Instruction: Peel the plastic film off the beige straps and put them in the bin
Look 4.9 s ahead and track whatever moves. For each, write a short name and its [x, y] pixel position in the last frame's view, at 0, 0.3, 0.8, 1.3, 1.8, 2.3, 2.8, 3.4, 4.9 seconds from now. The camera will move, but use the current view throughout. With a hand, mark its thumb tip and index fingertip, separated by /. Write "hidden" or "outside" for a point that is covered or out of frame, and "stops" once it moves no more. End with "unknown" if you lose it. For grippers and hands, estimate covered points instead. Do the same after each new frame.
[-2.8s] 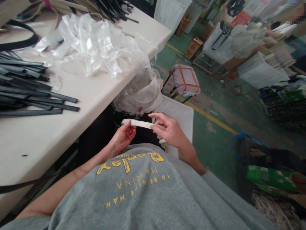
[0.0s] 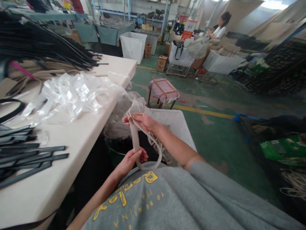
beige strap: [143, 160] [142, 140] [153, 132] [174, 124] hidden hidden hidden hidden hidden
clear plastic sleeve: hidden hidden hidden hidden hidden [99, 104] [94, 108] [105, 123] hidden
left hand: [143, 150]/[145, 153] [140, 129]/[140, 130] [151, 147]/[152, 149] [137, 139]/[135, 135] [132, 136]/[130, 134] [120, 130]/[122, 130] [108, 128]/[116, 128] [123, 136]/[125, 136] unknown
right hand: [130, 115]/[129, 120] [126, 128]/[125, 131] [161, 109]/[153, 117] [181, 111]/[174, 110] [144, 114]/[142, 110] [95, 106]/[102, 109] [98, 111]/[102, 116] [125, 138]/[128, 142] outside

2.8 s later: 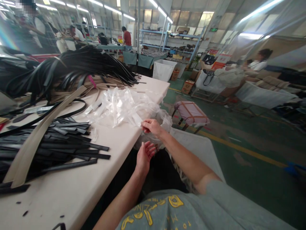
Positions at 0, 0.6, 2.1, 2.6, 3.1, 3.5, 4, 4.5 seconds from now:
beige strap: [36, 136] [36, 136] [24, 128] [112, 60] [224, 161] [177, 171] [175, 169] [179, 173]
beige strap: [32, 135] [32, 135] [20, 129] [113, 63] [257, 165] [180, 164] [177, 163] [183, 164]
clear plastic sleeve: [138, 120] [144, 136] hidden [146, 144] [146, 139] [146, 142] [145, 138] [149, 141]
left hand: [143, 141]/[149, 142] [159, 154]/[159, 153] unknown
right hand: [141, 123]/[141, 128] [160, 156]/[162, 161] [35, 144]/[37, 146] [119, 46]/[115, 49] [247, 128]/[250, 137] [182, 180]/[184, 180] [175, 177]/[177, 177] [180, 178]/[179, 176]

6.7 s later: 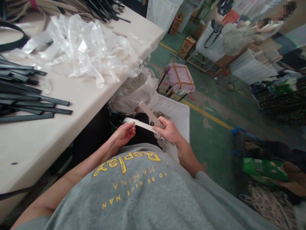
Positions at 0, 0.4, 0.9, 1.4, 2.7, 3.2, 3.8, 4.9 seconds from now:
beige strap: [145, 127] [144, 125] [144, 126] [145, 130] [151, 125] [163, 126] [176, 126] hidden
beige strap: [151, 116] [150, 116] [146, 115] [144, 135] [175, 90] [166, 101] [231, 118] [158, 83]
clear plastic sleeve: [129, 120] [128, 119] [128, 119] [133, 122] [151, 125] [163, 126] [176, 126] hidden
left hand: [136, 125]/[134, 125] [134, 123]/[132, 124] [137, 124]/[134, 125] [139, 127]/[137, 127] [151, 133]/[150, 134] [166, 116]/[165, 117] [157, 129]/[157, 123] unknown
right hand: [149, 127]/[151, 126] [150, 128]/[152, 127] [146, 128]/[149, 127] [144, 130]/[141, 126] [164, 97]/[158, 99] [167, 108]/[164, 112] [210, 114]/[199, 112] [147, 93]/[142, 93]

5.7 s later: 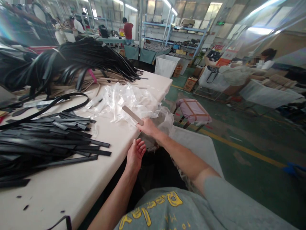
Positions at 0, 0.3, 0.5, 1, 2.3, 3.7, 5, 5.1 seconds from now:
beige strap: [134, 116] [140, 138] [148, 147] [183, 159] [159, 162] [182, 171] [176, 170] [182, 171]
clear plastic sleeve: [130, 119] [131, 126] [135, 128] [142, 143] [140, 142] [165, 154] [163, 167] [159, 167]
left hand: [136, 139]/[140, 140] [146, 141]/[146, 142] [155, 149]/[153, 150] [157, 150]/[154, 152] [152, 146]/[152, 149] [190, 179]/[192, 181] [167, 168]/[166, 170] [166, 168]/[166, 170]
right hand: [137, 125]/[137, 127] [147, 143]/[147, 144] [156, 150]/[155, 151] [183, 151]/[180, 149] [158, 177]/[161, 192] [194, 181]/[185, 176] [186, 174]/[177, 160] [190, 173]/[181, 159]

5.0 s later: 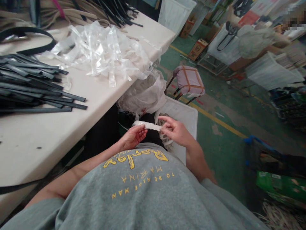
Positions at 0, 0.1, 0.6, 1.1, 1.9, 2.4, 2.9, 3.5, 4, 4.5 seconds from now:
beige strap: [153, 127] [157, 128] [151, 127] [148, 126] [153, 127] [171, 149] [157, 142] [161, 143] [166, 127] [192, 119]
clear plastic sleeve: [141, 124] [138, 124] [140, 124] [142, 123] [146, 123] [166, 145] [157, 142] [161, 143] [166, 127] [192, 119]
left hand: [145, 126]/[144, 127] [145, 125]/[144, 127] [147, 126]/[146, 127] [145, 125]/[143, 125] [141, 123]/[141, 123] [133, 115]/[137, 115] [157, 126]/[156, 130] [157, 127]/[158, 126] [168, 127]/[167, 131] unknown
right hand: [159, 129]/[155, 119] [163, 128]/[159, 118] [158, 129]/[154, 120] [154, 129]/[149, 121] [156, 131]/[153, 119] [212, 142]/[205, 144] [169, 107]/[164, 111] [175, 97]/[166, 98] [187, 102]/[177, 106] [218, 103]/[202, 103]

